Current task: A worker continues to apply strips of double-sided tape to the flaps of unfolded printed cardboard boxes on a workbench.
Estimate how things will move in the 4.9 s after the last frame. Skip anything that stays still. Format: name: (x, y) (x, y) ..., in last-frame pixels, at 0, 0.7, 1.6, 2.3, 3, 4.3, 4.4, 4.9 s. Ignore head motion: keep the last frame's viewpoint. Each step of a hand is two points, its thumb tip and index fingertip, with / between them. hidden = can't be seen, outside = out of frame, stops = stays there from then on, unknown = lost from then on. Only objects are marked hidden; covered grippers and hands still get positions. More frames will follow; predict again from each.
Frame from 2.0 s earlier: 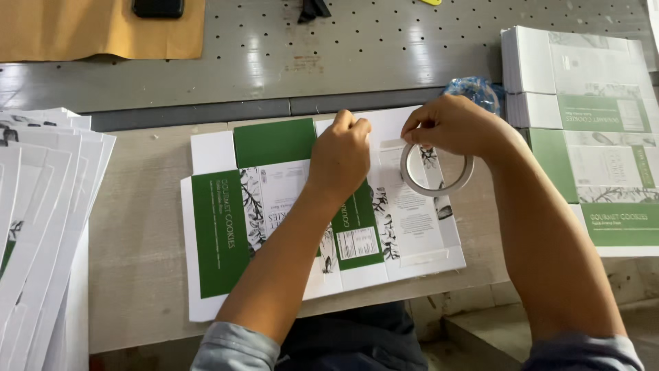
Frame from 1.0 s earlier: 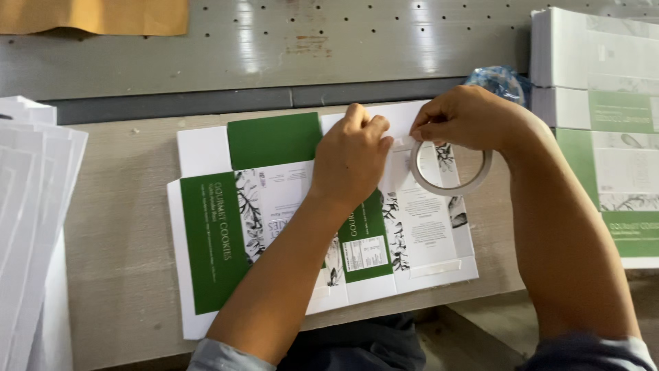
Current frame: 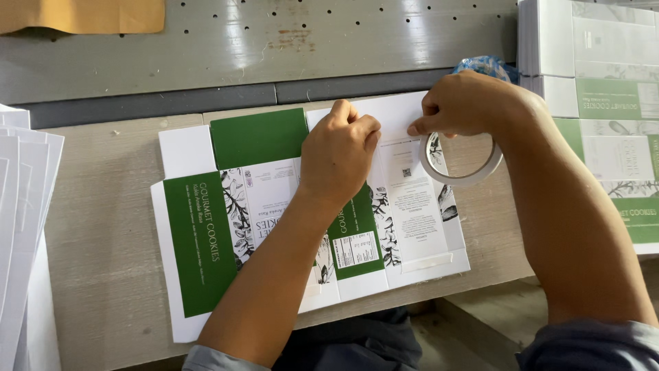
white double-sided tape roll: (460, 149) (461, 143) (521, 219) (452, 231) (220, 263) (186, 276) (184, 272) (178, 193)
left hand: (372, 134)/(373, 133) (410, 131)/(410, 73) (424, 127)/(417, 84) (317, 143)/(339, 93) (138, 370)/(147, 344) (153, 347)/(160, 331) (154, 348)/(164, 329) (160, 343)/(165, 328)
right hand: (419, 131)/(432, 134) (414, 130)/(442, 130) (511, 184)/(488, 169) (475, 216)/(467, 194) (170, 280)/(187, 271) (143, 293)/(170, 296) (139, 306)/(145, 291) (142, 225)/(153, 198)

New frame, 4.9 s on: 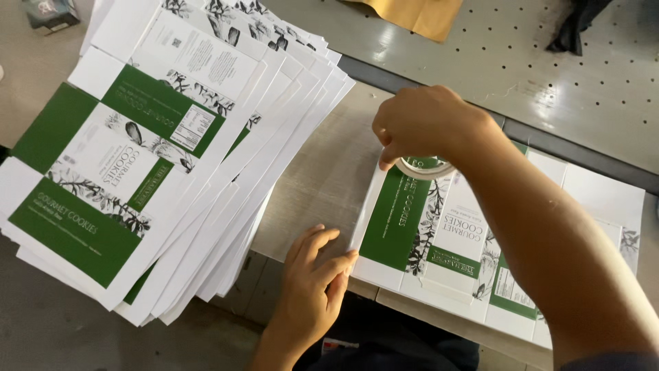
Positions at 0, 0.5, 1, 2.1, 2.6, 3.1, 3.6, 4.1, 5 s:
white double-sided tape roll: (424, 161) (423, 161) (421, 165) (412, 109) (438, 232) (461, 335) (459, 334) (460, 336) outside
flat green and white cookie box: (499, 237) (499, 237) (499, 237) (499, 237) (499, 237) (499, 237) (499, 237) (499, 237) (518, 287)
left hand: (342, 263)/(354, 254) (342, 263)/(355, 254) (347, 259)/(355, 259) (374, 198)/(385, 156) (371, 204)/(386, 164) (377, 200)/(387, 165) (361, 263)/(387, 166) (367, 217)/(381, 175) (387, 261)/(392, 255)
right hand: (381, 169)/(400, 155) (379, 167)/(403, 151) (380, 168)/(400, 145) (369, 132)/(367, 139) (429, 184)/(409, 170) (418, 308)/(416, 266) (420, 304)/(416, 270) (427, 305)/(414, 274) outside

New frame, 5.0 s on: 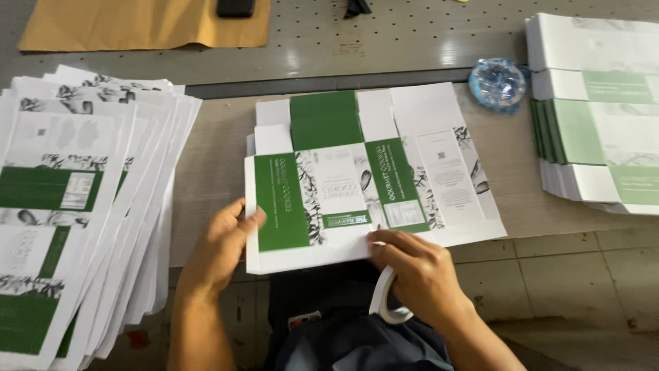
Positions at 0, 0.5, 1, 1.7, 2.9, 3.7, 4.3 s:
white double-sided tape roll: (394, 295) (405, 279) (361, 273) (355, 243) (353, 250) (402, 245) (403, 245)
flat green and white cookie box: (373, 185) (59, 162) (57, 217) stops
left hand: (250, 207)/(274, 209) (10, 332)/(20, 305) unknown
right hand: (381, 250)/(373, 251) (422, 278)/(414, 256) (379, 252)/(365, 248) (352, 220)/(341, 215) (335, 216)/(331, 215) (375, 225)/(362, 223) (376, 228)/(363, 224)

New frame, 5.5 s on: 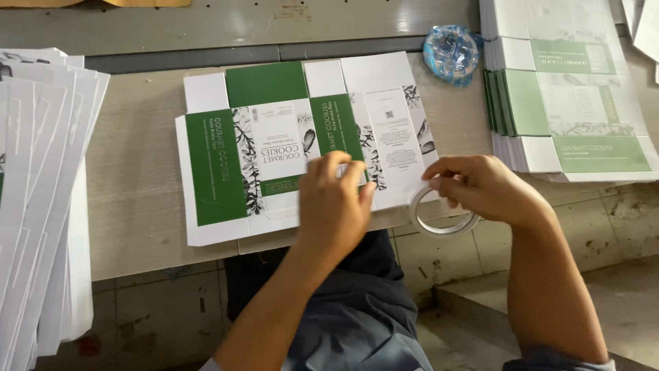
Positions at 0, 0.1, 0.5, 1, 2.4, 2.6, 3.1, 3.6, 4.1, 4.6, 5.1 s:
white double-sided tape roll: (445, 207) (443, 208) (442, 212) (442, 211) (472, 204) (472, 206) (479, 186) (414, 106) (409, 97) stops
left hand: (368, 185)/(360, 169) (376, 184)/(375, 173) (373, 185)/(376, 172) (387, 187)/(375, 178) (420, 181)/(418, 148) (430, 177)/(417, 145) (414, 155)/(402, 143) (349, 82)/(349, 74) (349, 80)/(349, 71) (353, 81)/(349, 71) (358, 84)/(349, 70)
right hand: (437, 184)/(427, 184) (427, 187)/(419, 184) (415, 184)/(407, 186) (419, 181)/(404, 182) (460, 183)/(445, 177) (467, 180)/(454, 176) (480, 163)/(458, 155) (389, 82)/(383, 80) (379, 80)/(373, 82) stops

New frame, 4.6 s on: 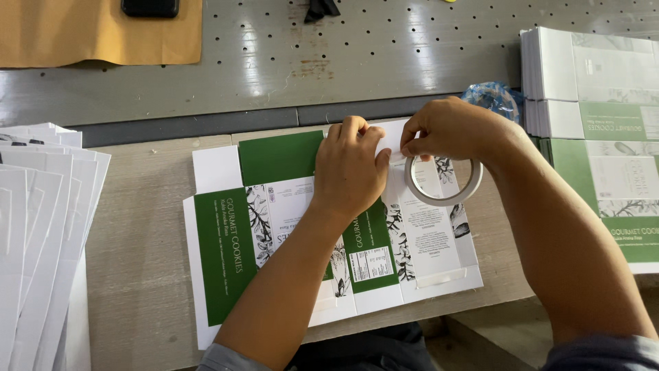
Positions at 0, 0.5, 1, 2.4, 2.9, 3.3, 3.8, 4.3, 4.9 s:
white double-sided tape roll: (444, 172) (444, 173) (476, 168) (479, 169) (536, 236) (466, 230) (246, 281) (250, 261) (224, 278)
left hand: (382, 152)/(378, 141) (387, 154)/(378, 140) (387, 157)/(377, 144) (430, 151)/(413, 111) (434, 146)/(416, 114) (341, 148)/(352, 92) outside/(162, 363) (201, 325)/(189, 295) (188, 347)/(182, 337)
right hand: (408, 152)/(402, 151) (409, 149)/(404, 148) (436, 155)/(448, 155) (476, 144)/(461, 131) (514, 204)/(484, 196) (461, 215)/(441, 199) (202, 287)/(213, 283) (212, 260)/(217, 266) (183, 308)/(196, 304)

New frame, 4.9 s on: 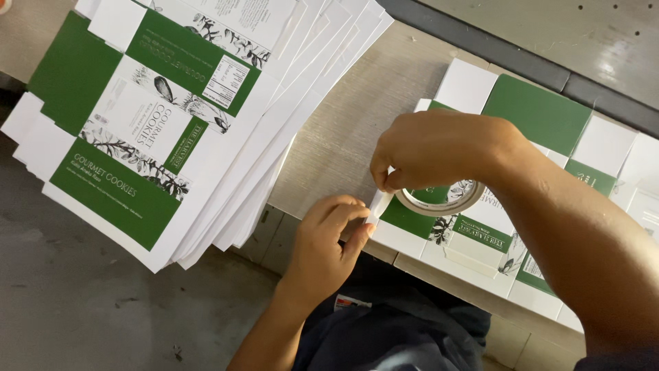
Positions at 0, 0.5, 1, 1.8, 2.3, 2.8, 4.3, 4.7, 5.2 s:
white double-sided tape roll: (439, 188) (434, 189) (434, 188) (468, 108) (465, 112) (459, 114) (482, 295) (475, 291) (479, 323)
left hand: (373, 223)/(369, 212) (370, 221)/(375, 216) (368, 220)/(380, 215) (372, 218)/(381, 214) (375, 218)/(381, 216) (405, 154)/(408, 136) (411, 153)/(423, 117) (384, 227)/(392, 169) (388, 201)/(379, 151)
right hand: (387, 190)/(392, 194) (386, 185)/(393, 191) (387, 180)/(395, 188) (418, 114)/(448, 101) (416, 113)/(445, 102) (414, 116)/(447, 93) (461, 266)/(446, 214) (451, 261)/(444, 215) (482, 296)/(468, 261)

